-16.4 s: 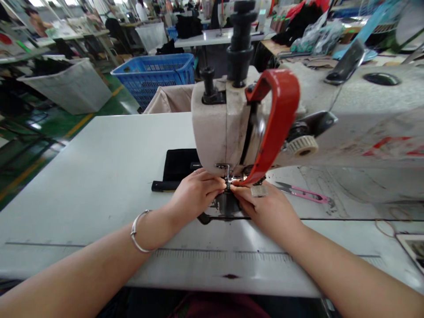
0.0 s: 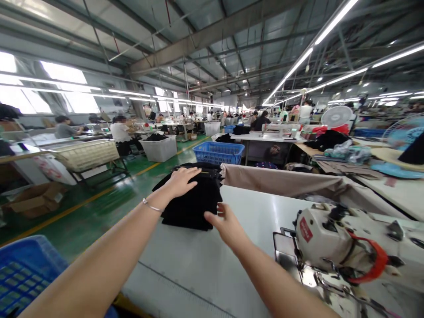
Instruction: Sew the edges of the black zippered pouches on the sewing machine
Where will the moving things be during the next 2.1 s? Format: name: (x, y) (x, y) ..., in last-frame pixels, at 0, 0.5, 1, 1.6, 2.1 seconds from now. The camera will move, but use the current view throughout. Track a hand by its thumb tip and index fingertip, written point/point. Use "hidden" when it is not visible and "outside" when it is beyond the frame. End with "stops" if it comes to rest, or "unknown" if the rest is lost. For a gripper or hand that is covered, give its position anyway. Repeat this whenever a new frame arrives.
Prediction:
right hand: (207, 215)/(213, 207) outside outside outside outside

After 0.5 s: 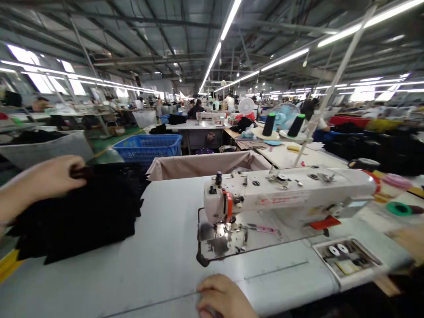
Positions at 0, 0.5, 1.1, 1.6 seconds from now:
black zippered pouch: hidden outside (229, 310) (235, 313)
right hand: (203, 317)/(199, 312) outside/(221, 290) (232, 270)/(232, 272) (235, 277)/(239, 286)

